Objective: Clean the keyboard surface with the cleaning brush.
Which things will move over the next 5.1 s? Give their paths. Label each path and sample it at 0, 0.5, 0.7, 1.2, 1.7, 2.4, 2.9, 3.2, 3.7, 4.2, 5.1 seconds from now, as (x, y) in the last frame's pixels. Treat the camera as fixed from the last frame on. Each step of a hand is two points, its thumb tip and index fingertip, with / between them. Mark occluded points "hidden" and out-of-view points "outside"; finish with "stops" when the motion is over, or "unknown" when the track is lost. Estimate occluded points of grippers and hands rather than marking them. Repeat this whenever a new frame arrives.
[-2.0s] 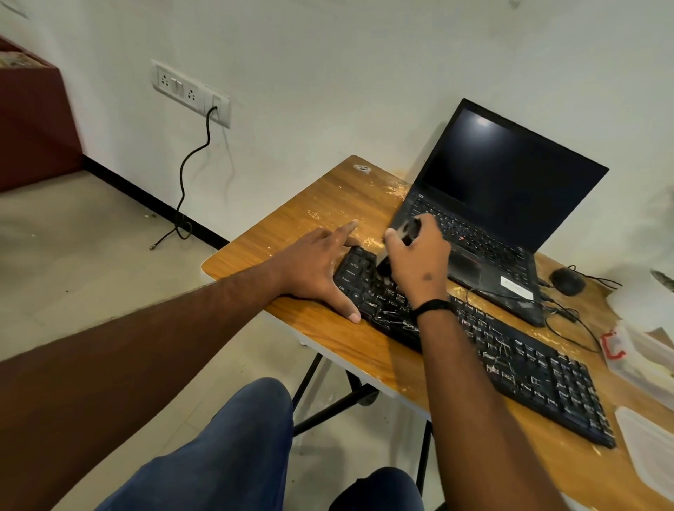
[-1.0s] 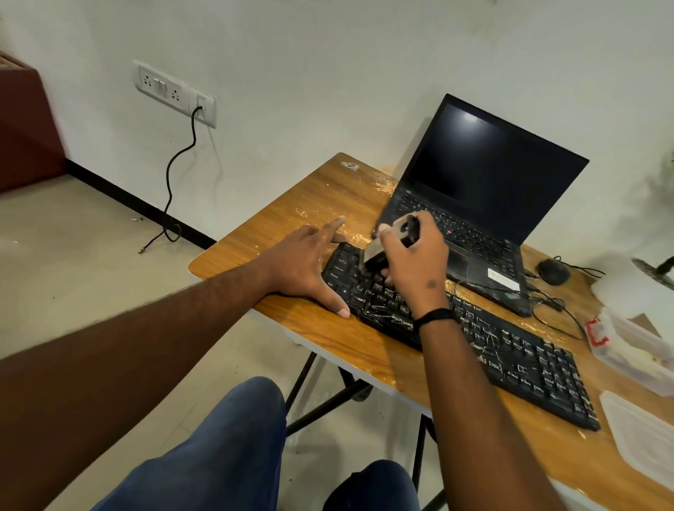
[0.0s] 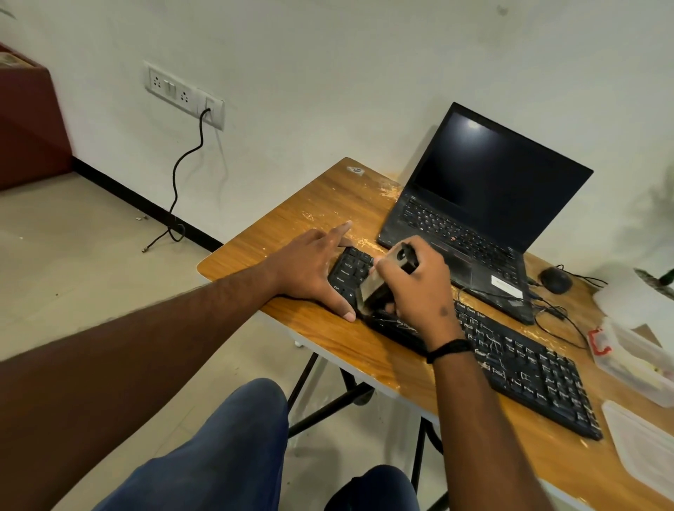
black and beige cleaning brush: (386, 278) (379, 285) (392, 274) (374, 274) (387, 281) (377, 272) (453, 255) (433, 255) (422, 256) (439, 261) (453, 271)
right hand: (379, 255)/(391, 256) (372, 263)/(383, 265) (388, 252)/(400, 253) (370, 253)/(382, 258) (382, 256)/(393, 258) (376, 245)/(387, 251) (460, 235)/(469, 243) (428, 238)/(441, 241) (420, 238)/(431, 240) (434, 245)/(445, 248) (449, 253)/(460, 255)

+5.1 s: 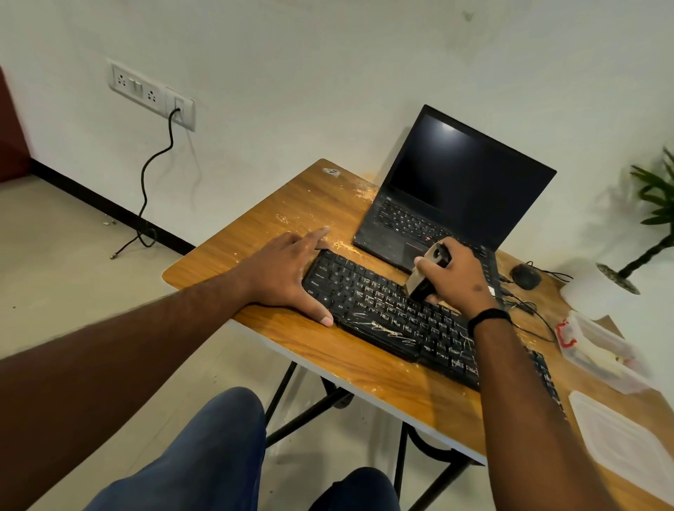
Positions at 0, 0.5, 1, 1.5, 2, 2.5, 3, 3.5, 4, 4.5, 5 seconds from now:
black and beige cleaning brush: (427, 271) (408, 262) (390, 252) (399, 257) (400, 256) (399, 279) (401, 279) (398, 266) (384, 271) (375, 273) (391, 271)
right hand: (422, 254)/(433, 255) (402, 247)/(413, 248) (386, 237)/(396, 238) (392, 242)/(403, 242) (398, 239)/(408, 241) (400, 258)/(407, 264) (401, 260)/(407, 263) (394, 250)/(404, 253) (379, 251)/(389, 252) (369, 254)/(378, 255) (385, 251)/(396, 252)

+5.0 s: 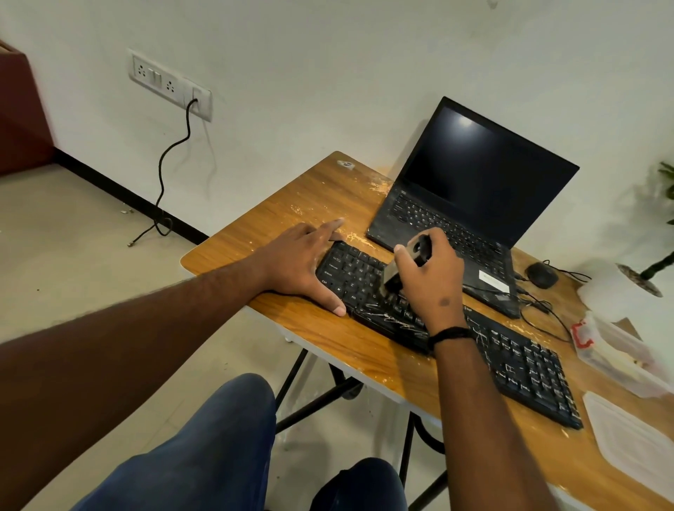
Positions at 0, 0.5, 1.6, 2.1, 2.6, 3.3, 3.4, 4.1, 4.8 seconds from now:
black and beige cleaning brush: (405, 263) (394, 262) (419, 261) (413, 266) (395, 272) (448, 279) (429, 288) (410, 294) (400, 312)
right hand: (400, 243)/(411, 245) (389, 244)/(398, 245) (422, 238)/(432, 243) (420, 243)/(426, 250) (398, 249)/(403, 257) (454, 251)/(462, 259) (434, 263)/(445, 267) (408, 272)/(419, 275) (400, 287)/(411, 291)

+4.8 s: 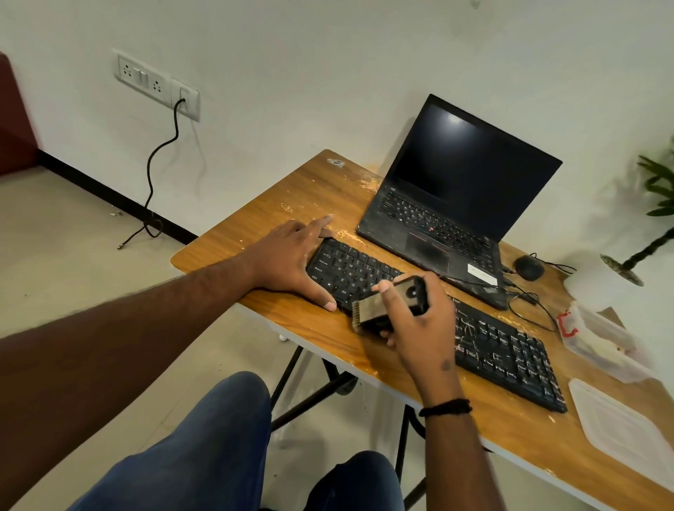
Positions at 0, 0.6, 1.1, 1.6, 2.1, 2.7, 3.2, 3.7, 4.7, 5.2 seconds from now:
black and beige cleaning brush: (390, 305) (404, 311) (424, 322) (443, 323) (426, 316) (411, 314) (391, 311) (355, 317) (426, 316) (444, 315)
left hand: (331, 307)/(332, 216) (333, 308)/(334, 216) (353, 326)/(353, 232) (352, 322)/(351, 232) (350, 318)/(352, 233) (345, 297)/(352, 233) (344, 296)/(352, 233) (351, 292)/(357, 240) (345, 294)/(360, 241) (344, 295)/(358, 243)
right hand: (389, 280)/(400, 284) (409, 286)/(415, 293) (433, 296)/(440, 303) (450, 296)/(457, 305) (429, 287)/(440, 295) (407, 292)/(420, 294) (375, 299)/(391, 293) (337, 315)/(350, 286) (438, 290)/(451, 297) (460, 287)/(472, 294)

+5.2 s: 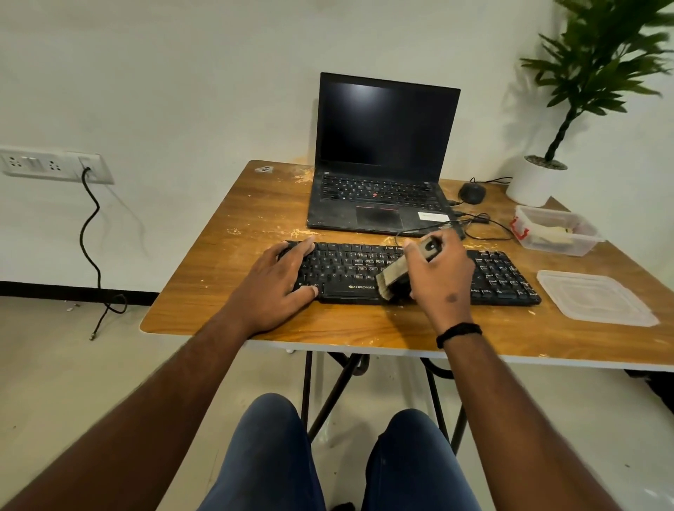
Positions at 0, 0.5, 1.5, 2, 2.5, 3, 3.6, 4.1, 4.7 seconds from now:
black and beige cleaning brush: (408, 268) (377, 270) (437, 241) (394, 244) (387, 240) (386, 241) (376, 239) (360, 244) (369, 253)
left hand: (316, 288)/(310, 237) (316, 288)/(311, 237) (357, 298)/(320, 229) stops
right hand: (410, 237)/(423, 239) (376, 240)/(388, 239) (429, 226)/(439, 229) (387, 231)/(395, 234) (378, 229)/(389, 234) (377, 227)/(384, 230) (365, 228)/(373, 232) (348, 232)/(358, 238) (352, 237)/(366, 249)

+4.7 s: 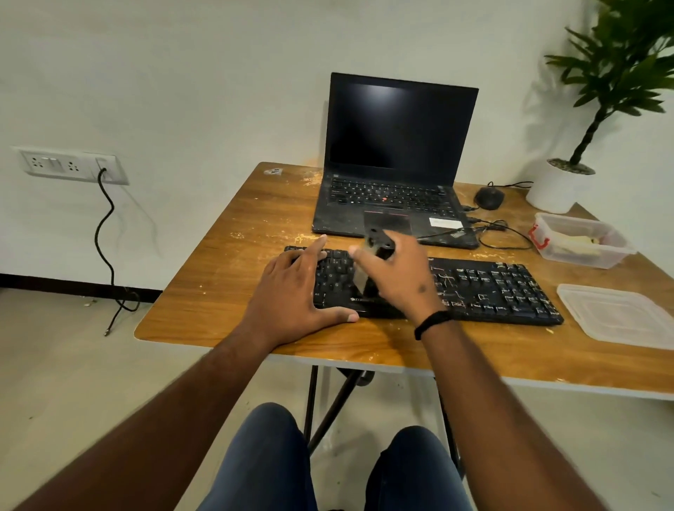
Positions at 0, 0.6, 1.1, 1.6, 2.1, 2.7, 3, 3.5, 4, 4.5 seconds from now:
black and beige cleaning brush: (372, 262) (354, 259) (352, 256) (399, 241) (389, 247) (461, 232) (431, 240) (429, 238) (430, 238) (439, 244)
left hand: (359, 313)/(323, 233) (359, 311)/(322, 233) (359, 311)/(322, 234) (360, 313)/(323, 233) (360, 312)/(324, 235) (403, 318)/(363, 242) stops
right hand: (354, 245)/(368, 259) (337, 250)/(354, 257) (340, 237)/(352, 251) (392, 217)/(396, 232) (378, 225)/(383, 243) (445, 222)/(459, 224) (420, 237)/(425, 238) (415, 232)/(427, 238) (417, 226)/(431, 230) (445, 224)/(447, 227)

